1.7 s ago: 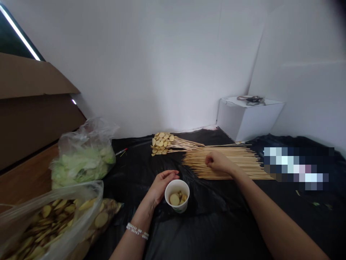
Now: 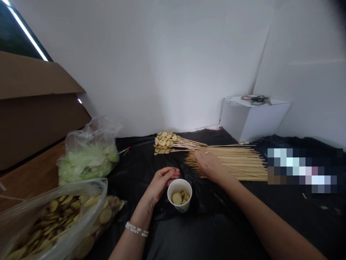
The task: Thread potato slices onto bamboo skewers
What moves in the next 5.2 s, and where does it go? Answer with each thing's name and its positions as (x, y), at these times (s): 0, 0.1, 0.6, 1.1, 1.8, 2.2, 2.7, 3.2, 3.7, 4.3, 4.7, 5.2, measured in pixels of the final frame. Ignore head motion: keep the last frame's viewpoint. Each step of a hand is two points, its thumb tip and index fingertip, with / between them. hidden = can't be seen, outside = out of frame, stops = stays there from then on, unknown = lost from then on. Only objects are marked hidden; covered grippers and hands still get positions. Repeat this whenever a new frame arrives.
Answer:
white paper cup: (180, 196) (180, 196) (179, 185) (183, 178) (182, 179) (182, 179) (180, 188) stops
round potato slice: hidden hidden hidden hidden hidden hidden (167, 164) (172, 167) (170, 167) (171, 167) stops
left hand: (176, 170)/(179, 171) (176, 171)/(179, 173) (178, 173)/(180, 172) (178, 170)/(179, 167) (178, 183)/(181, 181) (182, 182)/(183, 186) (166, 163)/(167, 163) (172, 167)/(171, 166) (172, 167)/(171, 165) (172, 167)/(171, 165) (173, 167)/(173, 166) (175, 168)/(174, 168)
right hand: (199, 159)/(197, 159) (197, 159)/(195, 159) (188, 167)/(189, 174) (186, 169)/(186, 176) (186, 170)/(187, 176) (187, 170)/(186, 176) (184, 175)/(186, 183) (187, 166)/(184, 168) (185, 172)/(181, 169) (185, 172)/(183, 170) (185, 172)/(182, 170) (184, 173)/(185, 175)

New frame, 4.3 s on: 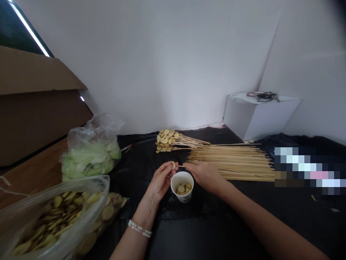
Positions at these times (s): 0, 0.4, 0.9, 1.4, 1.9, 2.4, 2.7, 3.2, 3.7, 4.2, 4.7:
bamboo skewer: (205, 172) (205, 172) (205, 172) (201, 169) (201, 168) (201, 171) (201, 170) (201, 170) (202, 171) (199, 166) (200, 168)

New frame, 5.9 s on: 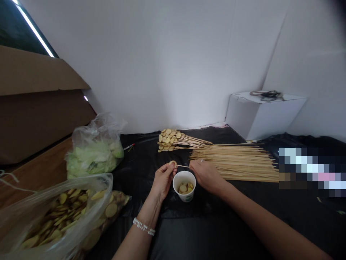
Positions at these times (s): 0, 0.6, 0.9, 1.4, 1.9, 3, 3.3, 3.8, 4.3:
round potato slice: (174, 164) (173, 164) (169, 162) stops
left hand: (176, 164)/(176, 165) (174, 163)/(175, 164) (168, 161)/(168, 160) (170, 163)/(167, 160) (169, 162)/(167, 159) (172, 163)/(171, 161) stops

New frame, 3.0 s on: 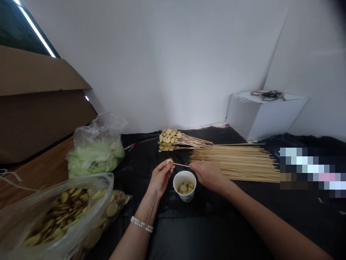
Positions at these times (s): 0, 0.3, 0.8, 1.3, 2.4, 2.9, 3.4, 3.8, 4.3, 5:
bamboo skewer: (202, 170) (202, 168) (200, 166) (200, 168) (203, 170) (203, 170) (202, 169) (202, 170) (205, 172) (208, 174)

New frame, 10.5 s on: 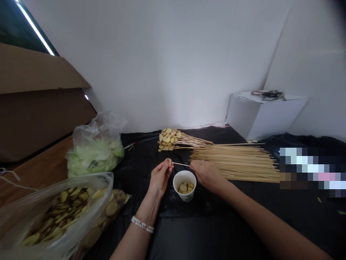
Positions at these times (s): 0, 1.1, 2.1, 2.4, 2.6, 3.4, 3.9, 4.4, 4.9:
white paper cup: (185, 186) (185, 186) (185, 186) (185, 186) (185, 186) (185, 186) (185, 174) (186, 173) (185, 176)
bamboo skewer: (202, 168) (202, 173) (203, 171) (194, 169) (189, 169) (192, 162) (197, 162) (193, 163) (189, 164)
round potato slice: (169, 162) (169, 162) (173, 163) (179, 165) (174, 165) (186, 158) (187, 154) (186, 157) (183, 160)
left hand: (170, 161)/(170, 160) (171, 162)/(171, 162) (174, 162)/(174, 163) (181, 165)/(182, 168) (177, 164)/(177, 166) (178, 163)/(180, 164) (178, 162)/(180, 161) (184, 171)/(190, 166) (186, 177)/(190, 176)
right hand: (192, 168)/(193, 171) (192, 170)/(192, 177) (189, 171)/(190, 173) (186, 168)/(187, 175) (188, 169)/(190, 176) (190, 162)/(193, 170) (191, 165)/(190, 166) (192, 164)/(188, 163) (191, 167)/(187, 167)

